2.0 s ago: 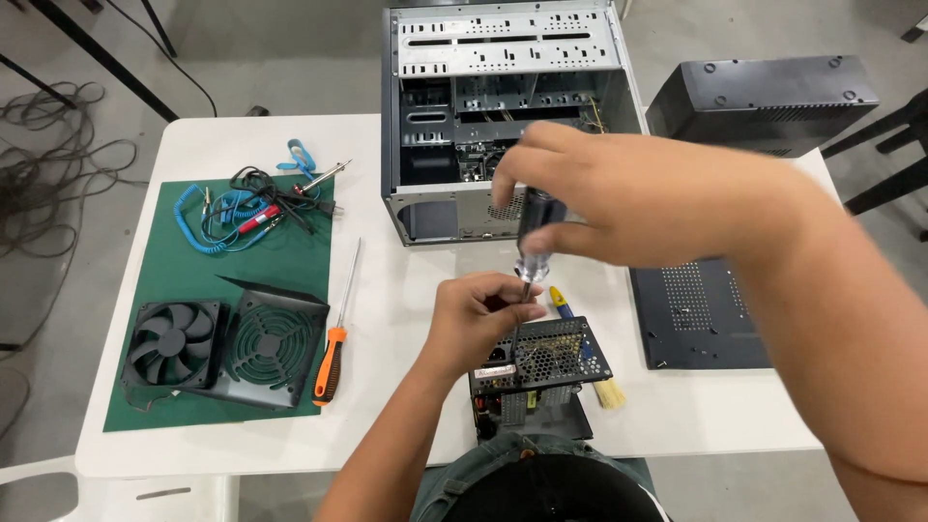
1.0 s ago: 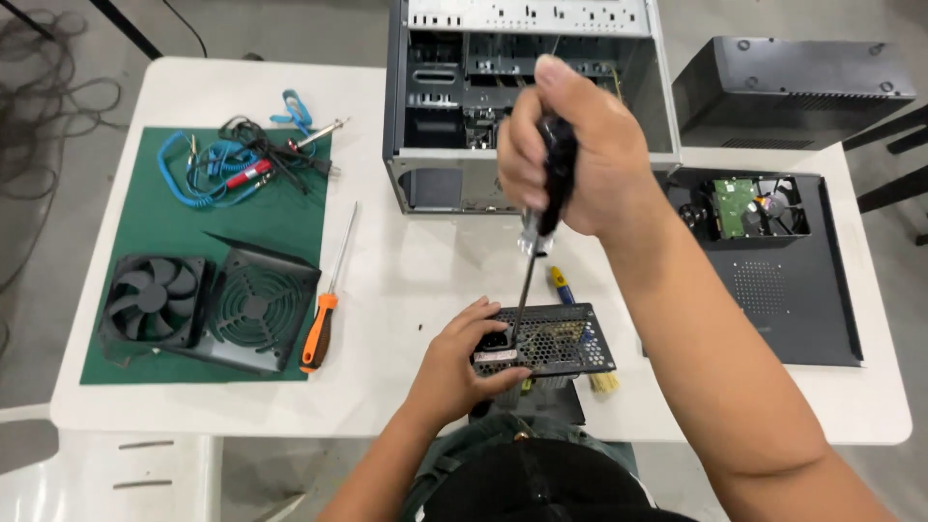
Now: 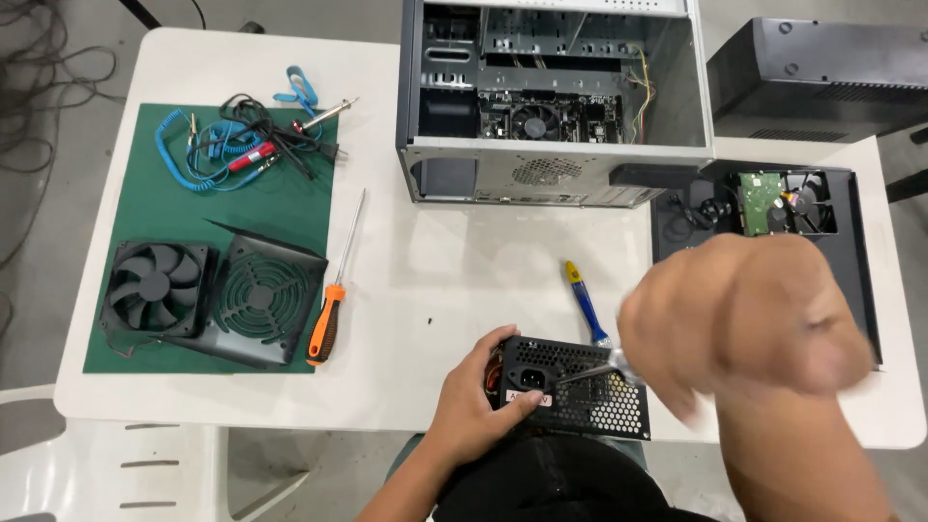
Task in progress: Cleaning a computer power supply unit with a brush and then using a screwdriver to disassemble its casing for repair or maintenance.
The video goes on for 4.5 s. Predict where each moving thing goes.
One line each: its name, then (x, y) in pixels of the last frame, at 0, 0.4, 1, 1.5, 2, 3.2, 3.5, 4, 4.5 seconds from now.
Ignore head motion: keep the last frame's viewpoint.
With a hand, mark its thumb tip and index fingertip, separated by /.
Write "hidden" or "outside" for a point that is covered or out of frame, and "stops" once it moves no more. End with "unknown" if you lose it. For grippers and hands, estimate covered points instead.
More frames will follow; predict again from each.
black and clear handled screwdriver: (618, 362) (588, 379) (576, 377) (567, 383) (607, 347) (759, 358) (734, 353) (771, 390) (761, 347)
open power supply unit: (568, 389) (557, 382) (557, 384) (553, 379) (547, 371) (538, 367) (538, 367) (538, 376) (536, 336)
small black screw: (429, 320) (429, 320) (429, 320) (429, 320) (429, 320) (419, 324) (431, 313) (451, 294) hidden
left hand: (538, 392)/(518, 331) (534, 395)/(522, 365) (530, 392)/(525, 368) (529, 385)/(522, 363) (516, 385)/(505, 364) (415, 318)/(417, 327) (398, 323)/(400, 320) (467, 338)/(487, 352) (458, 295)/(450, 303)
right hand: (789, 336)/(747, 369) (732, 478)/(687, 468) (758, 448)/(737, 473) (675, 417)/(666, 441) (716, 317)/(701, 355) outside (916, 353)/(874, 376) (887, 391)/(887, 425) (900, 322)/(880, 353)

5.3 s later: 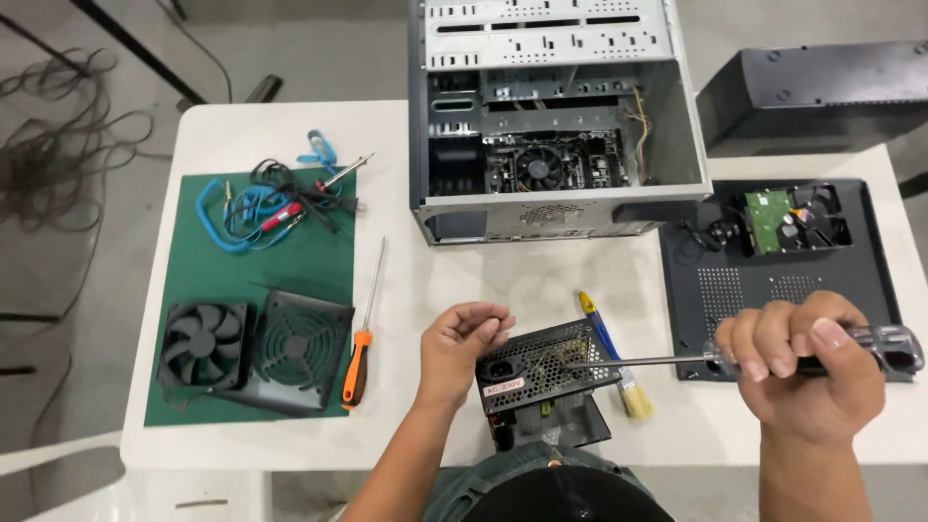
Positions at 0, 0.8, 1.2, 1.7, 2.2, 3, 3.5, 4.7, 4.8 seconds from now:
black and clear handled screwdriver: (718, 357) (749, 362) (734, 370) (750, 374) (748, 377) (658, 351) (607, 416) (604, 438) (602, 441)
open power supply unit: (545, 383) (570, 406) (567, 409) (584, 416) (577, 415) (563, 412) (565, 426) stops
small black screw: hidden (549, 380) (556, 376) (570, 376) (566, 382) hidden hidden hidden hidden
left hand: (496, 325)/(494, 312) (545, 386)/(537, 368) (554, 385)/(547, 368) (567, 384)/(563, 361) (567, 391)/(566, 364) (529, 405)/(524, 378) (549, 447)/(536, 425) (552, 455)/(538, 435) (551, 454)/(538, 434)
right hand: (815, 329)/(800, 356) (910, 324)/(862, 351) (865, 331)/(837, 363) (880, 343)/(855, 370) (885, 342)/(855, 370) (747, 290)/(734, 327) (685, 381)/(690, 402) (692, 436)/(693, 447) (688, 437)/(688, 448)

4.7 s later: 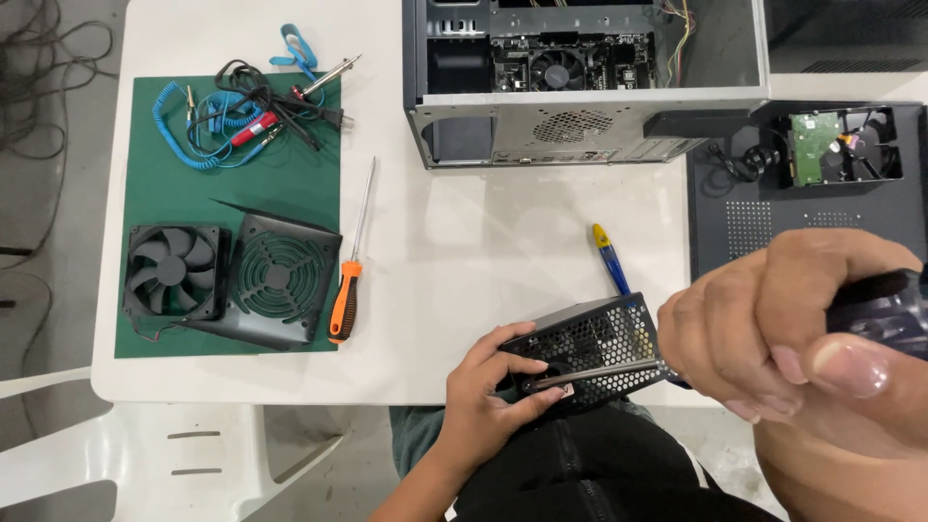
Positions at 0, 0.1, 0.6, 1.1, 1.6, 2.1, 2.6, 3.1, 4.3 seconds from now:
black and clear handled screwdriver: (660, 362) (658, 366) (625, 373) (537, 242) (527, 190) (537, 172) (520, 155) (508, 186) (526, 214)
open power supply unit: (580, 358) (581, 359) (575, 357) (577, 340) (573, 334) (571, 333) stops
left hand: (558, 392)/(542, 371) (556, 391)/(542, 369) (556, 386)/(539, 365) (537, 348)/(527, 329) (532, 318)/(527, 303) (528, 309)/(516, 292) (517, 258)/(504, 241) (517, 262)/(505, 248) (509, 359)/(506, 296)
right hand: (813, 355)/(798, 374) (806, 357)/(791, 375) (758, 378)/(726, 363) (502, 179)/(530, 127) (470, 108)/(536, 80) (492, 104)/(559, 59) (503, 102)/(497, 57) (467, 128)/(495, 92) (461, 152)/(550, 115)

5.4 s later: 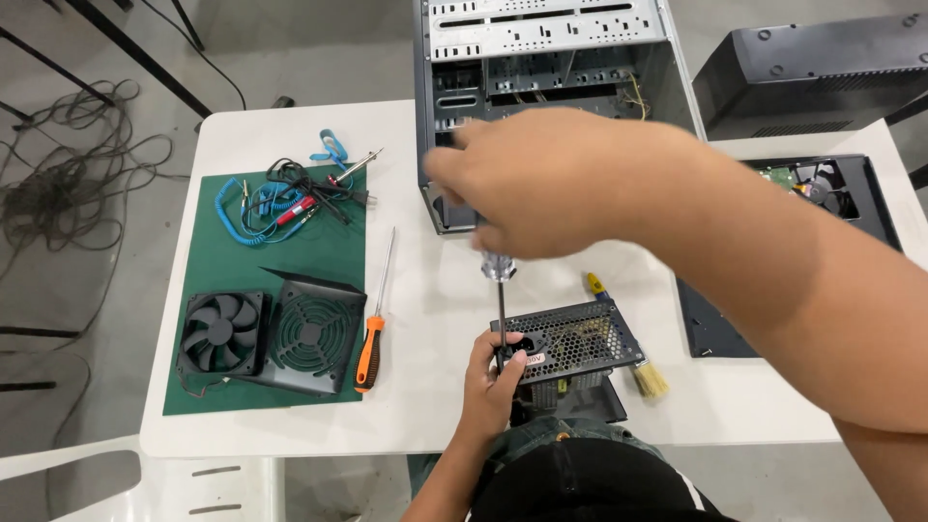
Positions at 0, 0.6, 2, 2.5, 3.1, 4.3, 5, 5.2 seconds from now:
black and clear handled screwdriver: (499, 267) (507, 268) (521, 270) (513, 281) (517, 290) (512, 289) (515, 285) (521, 280)
right hand: (473, 225)/(484, 201) (464, 232)/(523, 205) (495, 241)/(528, 211) (521, 267)/(495, 244) (494, 252)/(515, 227) (524, 245)/(525, 249) (507, 272)/(514, 249) (507, 271)/(481, 204)

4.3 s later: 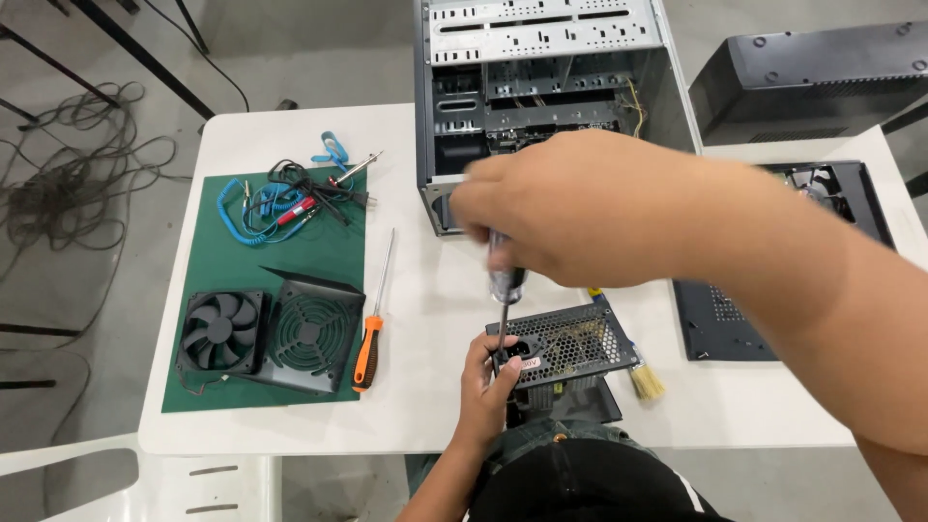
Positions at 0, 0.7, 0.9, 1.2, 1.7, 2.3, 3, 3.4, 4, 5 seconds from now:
black and clear handled screwdriver: (506, 284) (508, 281) (514, 276) (517, 270) (509, 283) (505, 281) (508, 289) (524, 282) (659, 282) (655, 340)
open power supply unit: (560, 361) (560, 360) (560, 362) (560, 361) (559, 359) (559, 359) (560, 361) (559, 358) (560, 356) (543, 328)
left hand: (515, 358)/(515, 341) (515, 358)/(516, 341) (515, 357)/(517, 340) (515, 358)/(516, 342) (514, 358)/(515, 341) (514, 359)/(515, 341) (513, 358)/(515, 341) (513, 358)/(516, 341) (518, 354)/(512, 327) (516, 358)/(481, 323)
right hand: (518, 241)/(519, 244) (501, 267)/(508, 245) (501, 266)/(476, 200) (494, 237)/(512, 201) (513, 252)/(497, 236) (498, 256)/(508, 240) (529, 269)/(499, 258) (557, 288)/(518, 243) (718, 275)/(695, 249) (608, 366)/(622, 335)

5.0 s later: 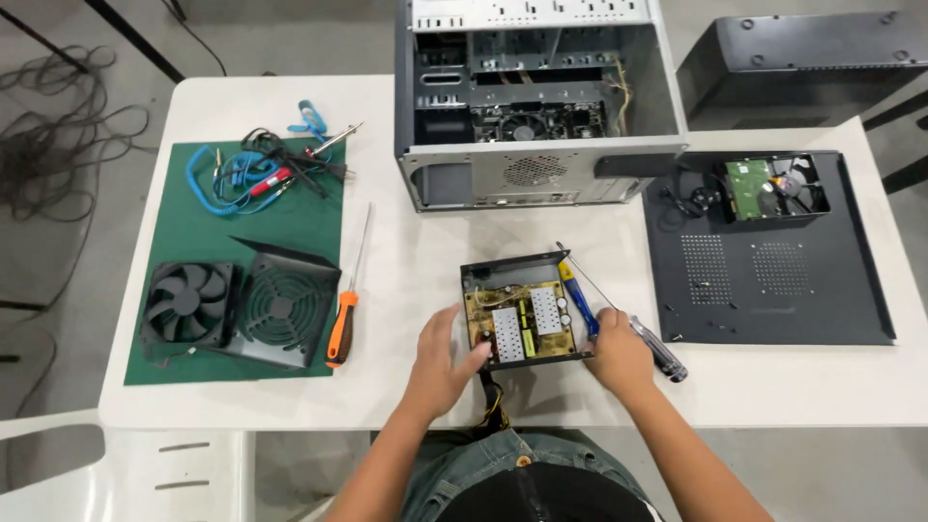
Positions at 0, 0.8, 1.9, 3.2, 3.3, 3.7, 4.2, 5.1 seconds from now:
open power supply unit: (522, 313) (519, 318) (521, 320) (529, 313) (529, 312) (532, 318) (520, 318) (515, 269)
blue and yellow paintbrush: (583, 307) (496, 287) (544, 305) (562, 390) (565, 390) (562, 388) (553, 393) (562, 306)
left hand: (492, 342)/(458, 307) (482, 390)/(482, 340) (483, 380)/(479, 337) (505, 251)/(488, 252) (526, 254)/(506, 248) (511, 276)/(501, 273) (527, 279)/(494, 251) (533, 284)/(460, 245)
right hand: (586, 353)/(601, 323) (510, 295)/(507, 286) (537, 291)/(543, 307) (528, 375)/(538, 371) (531, 374)/(539, 369) (533, 375)/(536, 362) (524, 378)/(535, 370) (549, 292)/(544, 294)

